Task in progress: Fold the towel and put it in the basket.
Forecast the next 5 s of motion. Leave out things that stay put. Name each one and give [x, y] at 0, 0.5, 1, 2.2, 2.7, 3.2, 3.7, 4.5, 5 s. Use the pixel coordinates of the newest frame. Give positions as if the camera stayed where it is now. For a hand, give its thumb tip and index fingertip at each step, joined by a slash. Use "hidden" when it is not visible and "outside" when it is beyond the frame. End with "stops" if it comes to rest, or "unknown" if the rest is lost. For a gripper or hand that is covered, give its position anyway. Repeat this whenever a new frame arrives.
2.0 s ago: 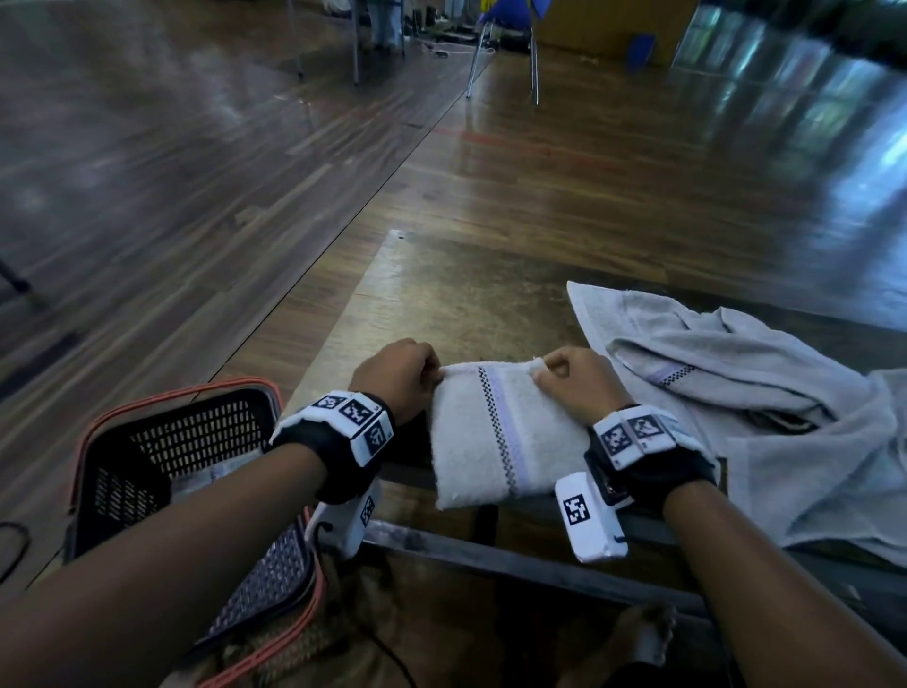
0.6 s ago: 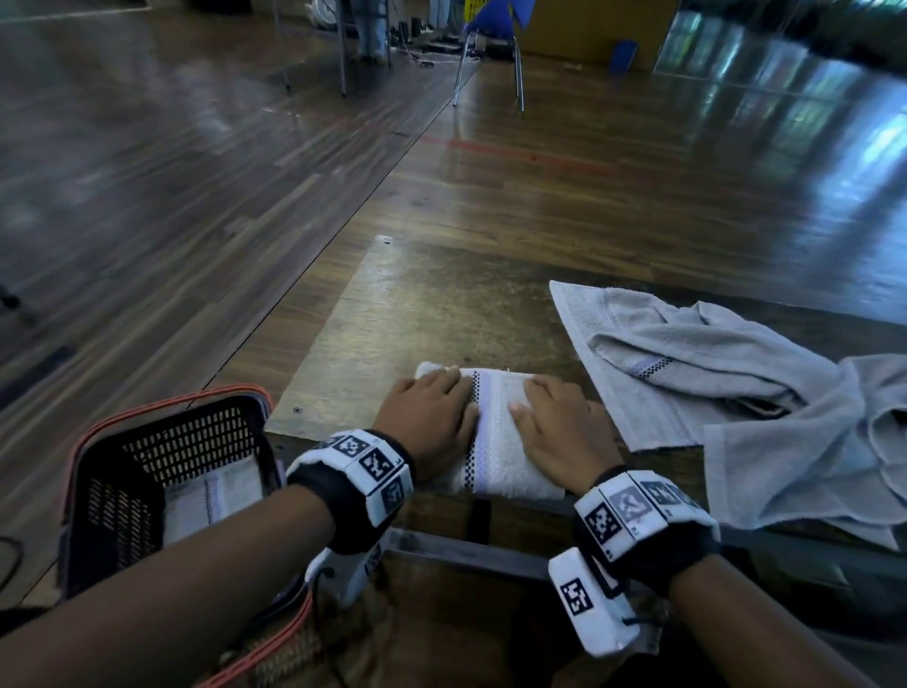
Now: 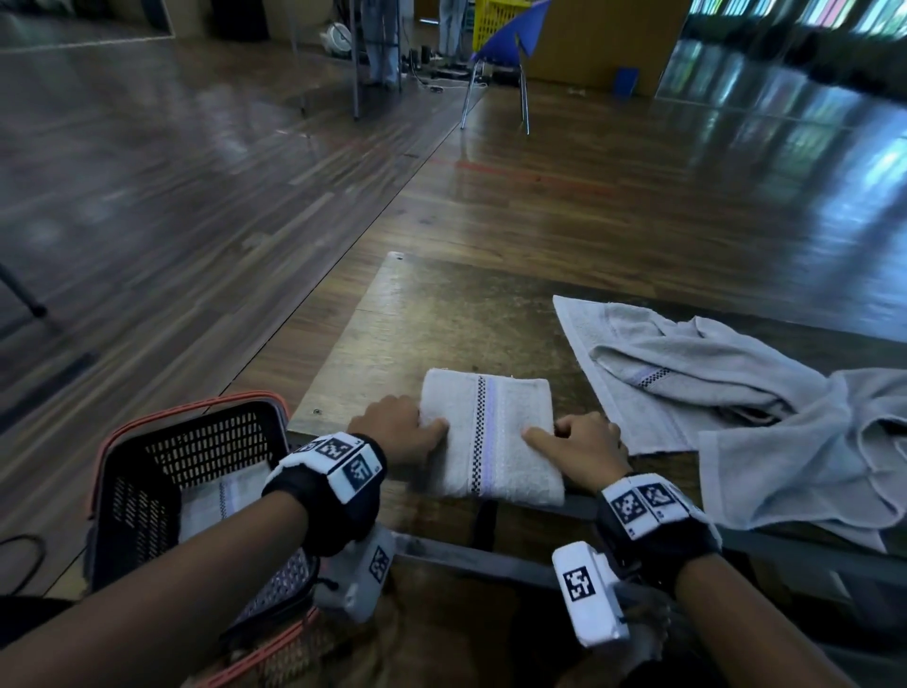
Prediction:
white towel with checkered stripe: [488, 436] [476, 524] outside [222, 501] [227, 507] [130, 567] hidden hidden hidden
white towel with checkered stripe: [701, 366] [701, 366] [701, 366] [701, 366] [701, 366] [701, 366] [701, 366] [674, 364] [862, 278]
left hand: [446, 420]/[416, 434] [419, 516]/[427, 504] [136, 686]/[151, 663] [187, 511]/[169, 483] [215, 510]/[197, 489] [167, 462]/[160, 464] [599, 345]/[545, 350] [640, 358]/[628, 357] [765, 67]/[775, 72]
right hand: [522, 429]/[550, 453] [538, 522]/[547, 485] [300, 617]/[299, 594] [252, 480]/[261, 456] [243, 504]/[253, 473] [207, 497]/[250, 489] [743, 401]/[730, 400] [722, 359]/[721, 356] outside

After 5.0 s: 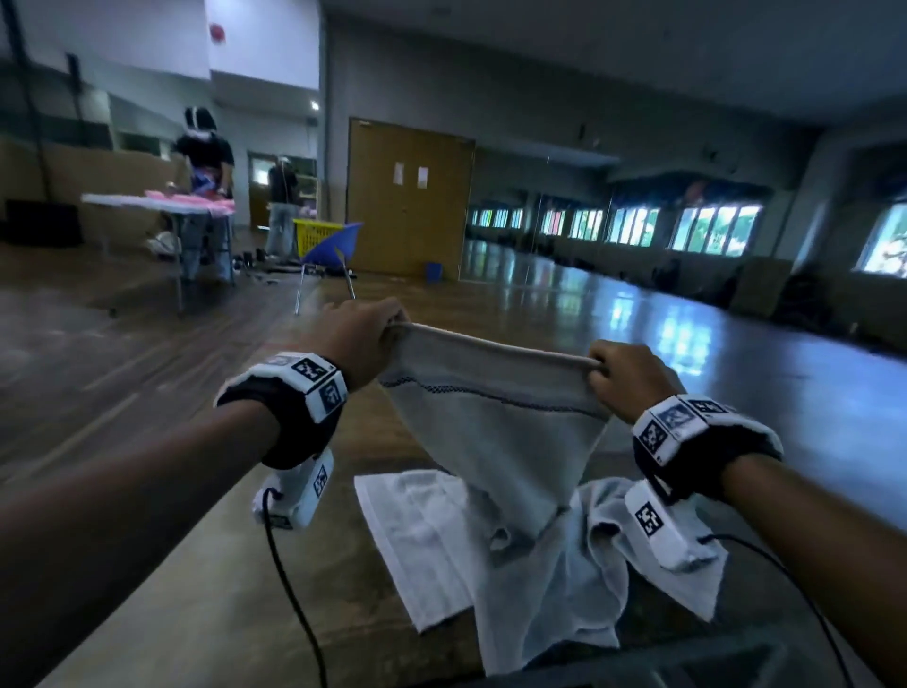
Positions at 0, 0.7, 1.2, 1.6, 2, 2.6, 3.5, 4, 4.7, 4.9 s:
white towel with checkered stripe: [499, 440] [344, 181] [301, 357] [260, 310] [270, 446] [301, 642] [301, 665] [294, 670] [282, 666] outside
left hand: [395, 330]/[404, 330] outside outside outside [41, 236]/[46, 243] [153, 666]/[178, 628] [178, 590]/[178, 592] [170, 606]/[169, 602] [128, 605]/[131, 599] [64, 654]/[83, 617]
right hand: [589, 373]/[588, 376] outside [527, 131]/[537, 126] [529, 78]/[533, 64] [462, 270]/[461, 265] [423, 618]/[412, 606] [394, 551]/[392, 555] [385, 570]/[394, 572] [400, 576]/[402, 577] [434, 589]/[424, 572]

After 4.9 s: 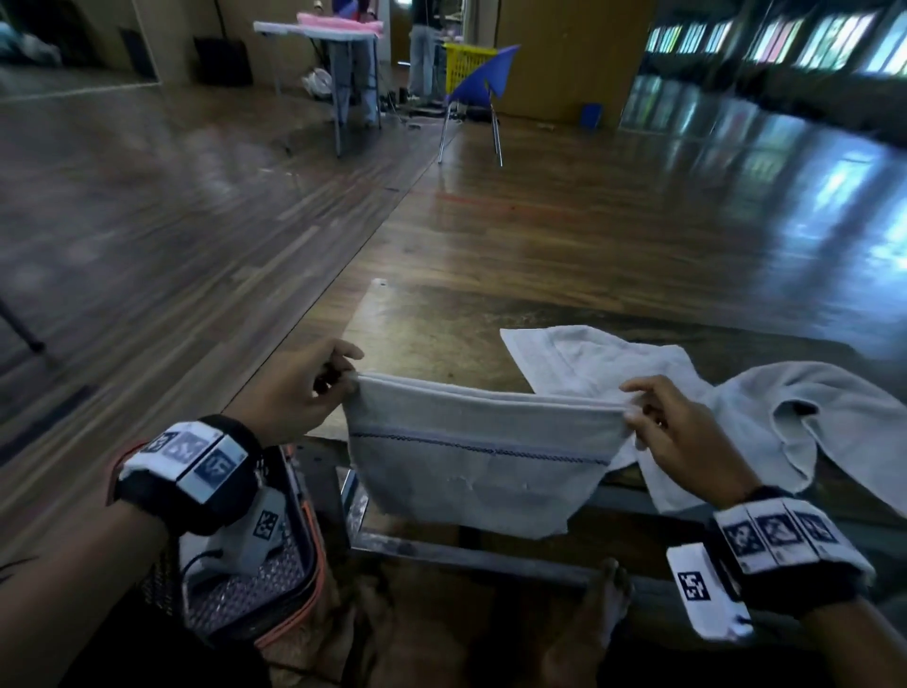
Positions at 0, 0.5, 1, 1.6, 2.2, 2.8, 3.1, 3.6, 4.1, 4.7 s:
white towel with checkered stripe: [479, 454] [483, 482] [503, 300] [479, 437] [471, 354] [463, 390] [461, 390] [459, 398] [458, 411] [421, 403]
left hand: [351, 382]/[359, 362] [327, 305]/[337, 307] [318, 267]/[329, 263] [370, 388]/[371, 387] [364, 326]/[359, 320] [366, 412]/[370, 408] [358, 413]/[362, 414] [390, 420]/[374, 427] [419, 401]/[421, 374] [351, 421]/[332, 427]
right hand: [627, 411]/[619, 395] [664, 363]/[659, 365] [686, 328]/[675, 311] [585, 405]/[581, 402] [590, 328]/[584, 309] [574, 435]/[560, 425] [576, 426]/[565, 422] [537, 428]/[543, 442] [464, 419]/[465, 389] [431, 362]/[437, 349]

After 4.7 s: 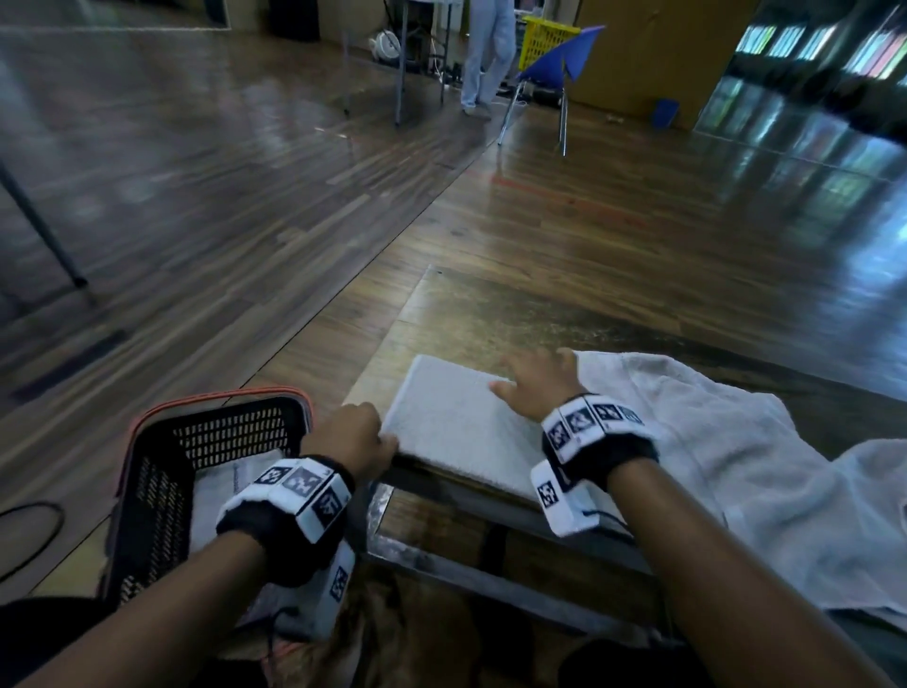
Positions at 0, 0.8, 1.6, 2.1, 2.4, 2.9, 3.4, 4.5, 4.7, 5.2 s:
white towel with checkered stripe: [475, 423] [482, 407] [509, 426] [526, 469] [532, 473] [548, 475] [552, 470] [562, 494] [532, 594] [263, 618]
left hand: [394, 433]/[371, 435] [430, 373]/[435, 359] [488, 406]/[493, 399] [504, 443]/[469, 453] [501, 413]/[514, 388] [508, 397]/[506, 399] [540, 422]/[534, 418] [507, 473]/[511, 475] [468, 598]/[477, 591] [168, 640]/[177, 635]
right hand: [492, 377]/[499, 361] [529, 318]/[517, 323] [573, 413]/[553, 419] [583, 451]/[575, 445] [584, 431]/[582, 421] [597, 418]/[597, 426] [578, 440]/[583, 424] [614, 489]/[620, 497] [601, 600]/[617, 546] [346, 607]/[344, 570]

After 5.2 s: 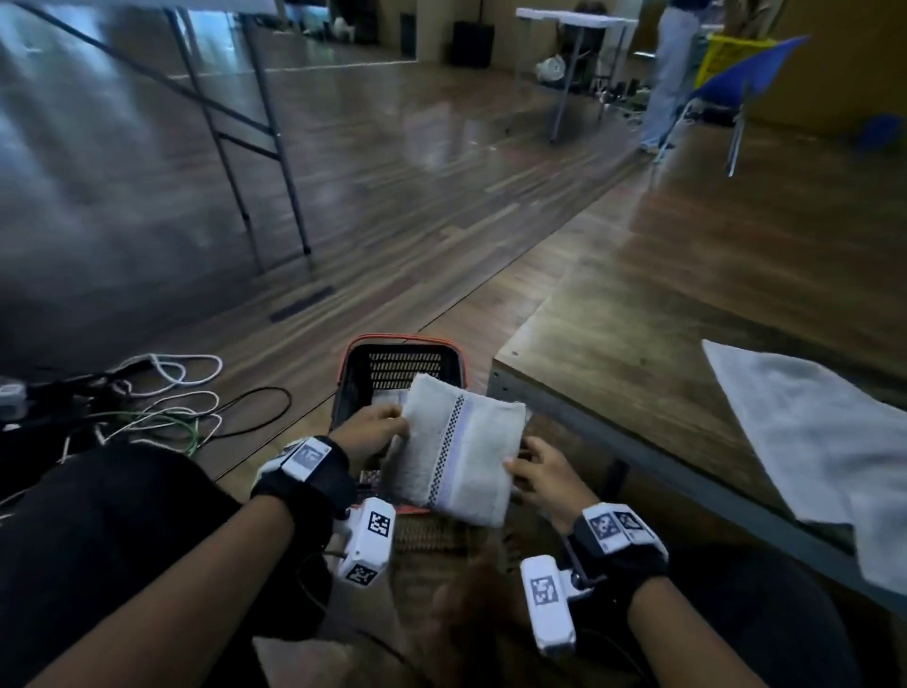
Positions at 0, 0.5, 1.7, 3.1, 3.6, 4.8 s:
white towel with checkered stripe: [453, 448] [402, 434] [406, 422] hidden hidden hidden
white towel with checkered stripe: [801, 418] [801, 418] [801, 418] [801, 418] [839, 430] outside
left hand: [405, 438]/[413, 434] [369, 417]/[368, 421] [393, 409]/[384, 391] [759, 439]/[769, 430] [765, 487]/[777, 457] outside
right hand: [503, 462]/[501, 444] [428, 412]/[423, 411] [408, 412]/[420, 393] [825, 499]/[843, 486] [828, 483]/[834, 488] unknown

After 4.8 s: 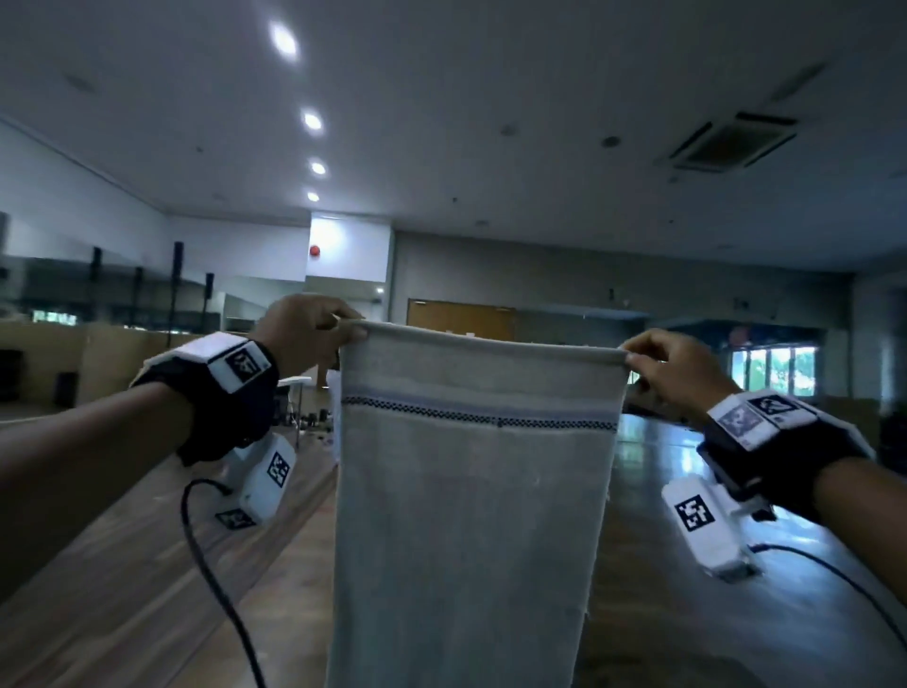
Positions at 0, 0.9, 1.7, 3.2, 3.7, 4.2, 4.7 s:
white towel with checkered stripe: [471, 504] [423, 548] [418, 588] outside outside outside [418, 683]
left hand: [362, 330]/[362, 330] [298, 371]/[295, 364] [295, 414]/[297, 414] outside outside outside [293, 602]/[266, 592]
right hand: [629, 355]/[619, 355] [575, 383]/[569, 383] [547, 411]/[543, 425] outside outside outside [561, 594]/[554, 583]

